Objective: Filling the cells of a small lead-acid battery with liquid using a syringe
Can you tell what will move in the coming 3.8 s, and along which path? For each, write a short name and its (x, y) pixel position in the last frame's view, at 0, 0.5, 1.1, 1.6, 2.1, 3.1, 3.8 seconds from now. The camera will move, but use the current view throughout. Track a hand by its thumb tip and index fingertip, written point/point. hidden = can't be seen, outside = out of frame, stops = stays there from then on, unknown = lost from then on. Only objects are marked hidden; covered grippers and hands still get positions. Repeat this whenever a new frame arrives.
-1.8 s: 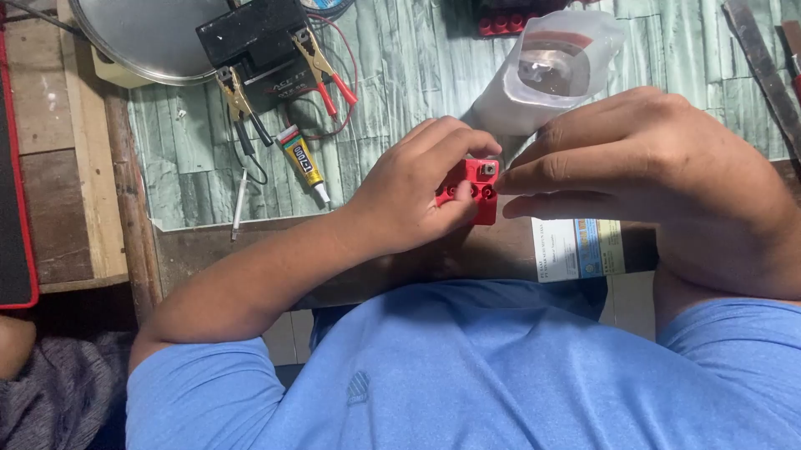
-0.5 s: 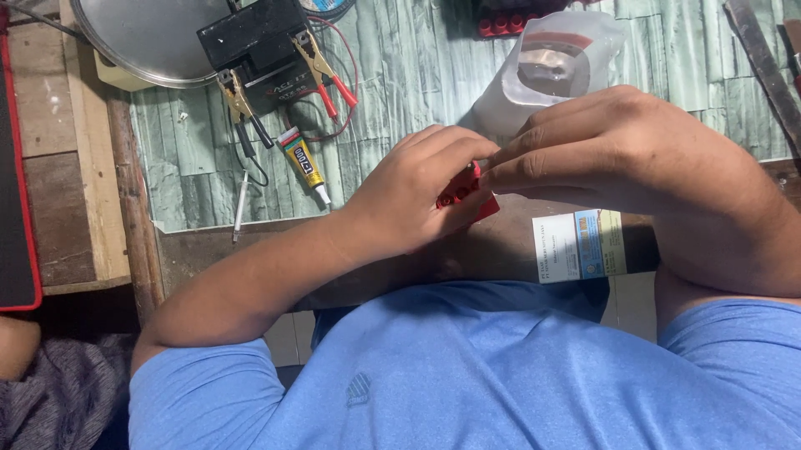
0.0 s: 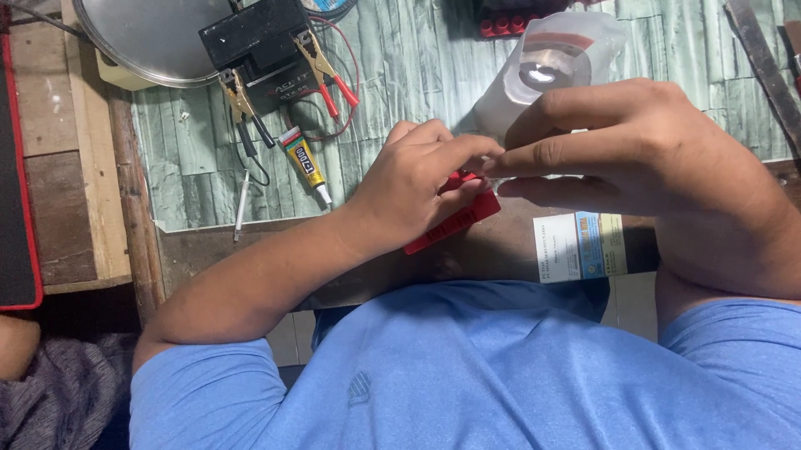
thin clear syringe with white plunger: (482, 171) (493, 175) (494, 173) (492, 174) (500, 169) (508, 168) (518, 165)
left hand: (481, 177)/(496, 159) (487, 179)/(491, 129) (491, 190)/(493, 138) (477, 180)/(491, 154) (474, 180)/(490, 156) (479, 184)/(487, 156) (492, 195)/(489, 143)
right hand: (505, 185)/(493, 169) (506, 172)/(503, 130) (502, 173)/(501, 141) (505, 165)/(525, 127) (531, 129)/(590, 93) (545, 172)/(565, 84) (531, 178)/(505, 110)

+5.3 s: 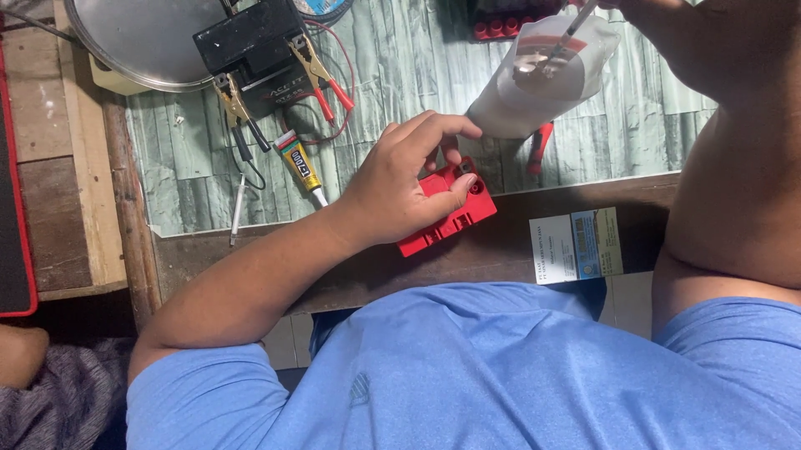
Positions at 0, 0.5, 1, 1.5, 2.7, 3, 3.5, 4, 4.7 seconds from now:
small red lead-acid battery: (442, 209) (440, 209) (443, 204) (448, 201) (458, 197) stops
thin clear syringe with white plunger: hidden hidden outside outside (633, 3) (631, 9) (627, 13) (646, 3) (534, 160)
left hand: (469, 179)/(476, 141) (460, 170)/(473, 137) (424, 272)/(441, 161) (408, 249)/(455, 170) (419, 241)/(468, 155) (418, 243)/(462, 151) (420, 242)/(451, 156) (422, 243)/(453, 179) (421, 241)/(450, 184)

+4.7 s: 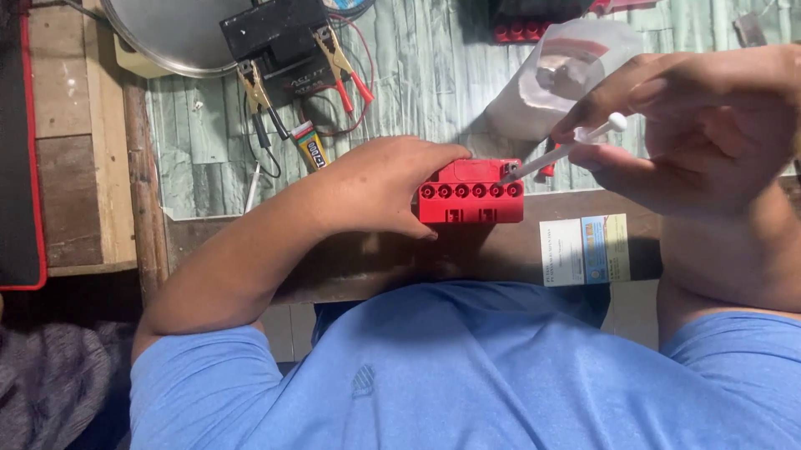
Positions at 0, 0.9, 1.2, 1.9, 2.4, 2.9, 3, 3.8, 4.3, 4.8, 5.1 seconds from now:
thin clear syringe with white plunger: (552, 156) (474, 173) (455, 178) (456, 183) (461, 184) (461, 179) stops
left hand: (430, 235)/(462, 180) (435, 238)/(465, 184) (434, 241)/(465, 182) (456, 196)/(463, 175) (456, 185)/(462, 185) (458, 191)/(465, 181) (459, 191)/(466, 183) (460, 189)/(465, 184) (455, 195)/(467, 184) stops
right hand: (575, 144)/(641, 93) (483, 185)/(508, 147) (466, 194)/(470, 169) (467, 192)/(460, 178) (460, 187)/(475, 158) (471, 180)/(505, 130) (473, 175)/(521, 123) (487, 167)/(550, 118) (483, 169)/(541, 119) (486, 171)/(512, 138) (483, 156)/(502, 152)

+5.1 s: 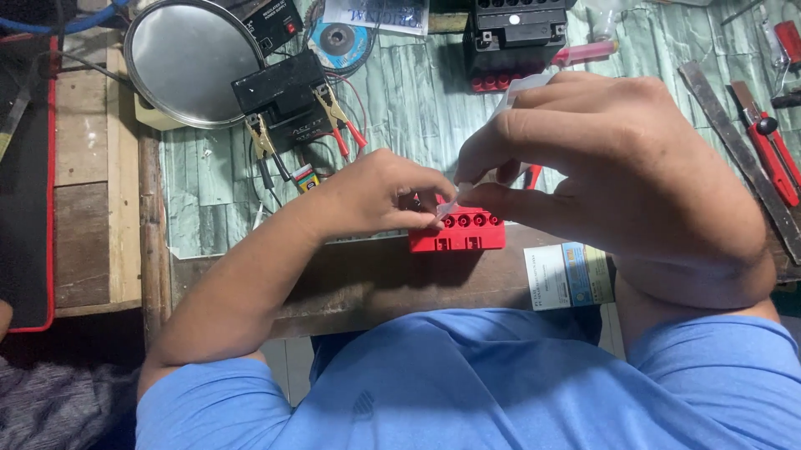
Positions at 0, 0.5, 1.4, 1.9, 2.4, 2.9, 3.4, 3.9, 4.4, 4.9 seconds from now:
right hand: (456, 188)/(470, 184) (454, 200)/(474, 178) (455, 208)/(469, 182) (459, 199)/(469, 184) (462, 202)/(459, 177) (460, 206)/(471, 192) (453, 195)/(469, 175) (467, 217)/(456, 188) (460, 208)/(447, 185) (468, 201)/(460, 184)

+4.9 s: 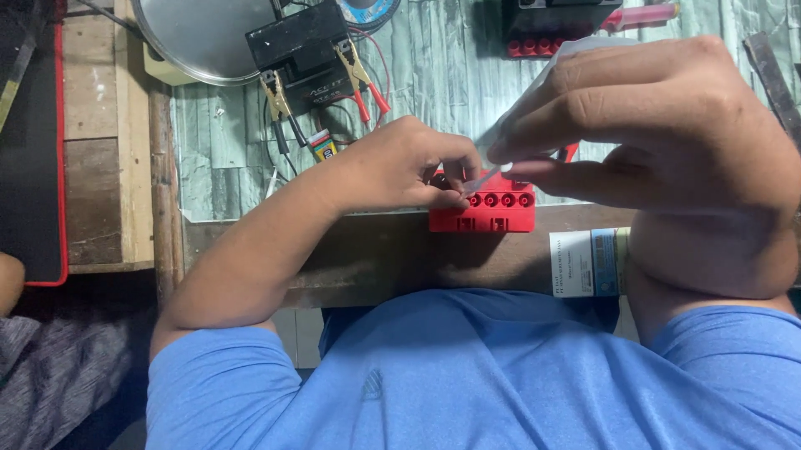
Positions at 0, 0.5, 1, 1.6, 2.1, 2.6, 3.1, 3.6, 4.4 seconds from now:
left hand: (459, 208)/(470, 190) (457, 206)/(471, 188) (457, 207)/(471, 188) (454, 198)/(456, 187) (462, 202)/(452, 188) (458, 203)/(461, 191) (453, 199)/(460, 191) (447, 197)/(461, 188) (458, 203)/(467, 191)
right hand: (514, 178)/(505, 159) (511, 168)/(510, 173) (495, 190)/(503, 158) (487, 204)/(466, 182) (487, 232)/(455, 189) (550, 181)/(450, 183) (493, 174)/(469, 214) (485, 164)/(502, 215) (489, 168)/(488, 222)

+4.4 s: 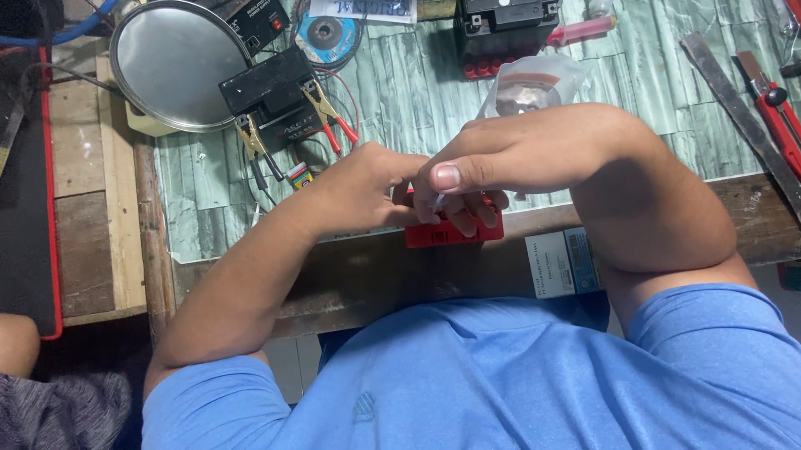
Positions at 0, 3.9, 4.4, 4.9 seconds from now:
thin clear syringe with white plunger: (438, 204) (676, 97) (458, 213) (454, 216)
left hand: (427, 219)/(433, 207) (391, 140)/(412, 140) (396, 139)/(415, 142) (402, 150)/(419, 152)
right hand: (435, 185)/(451, 234) (745, 118)/(717, 126) (493, 239)/(471, 243) (466, 235)/(460, 242)

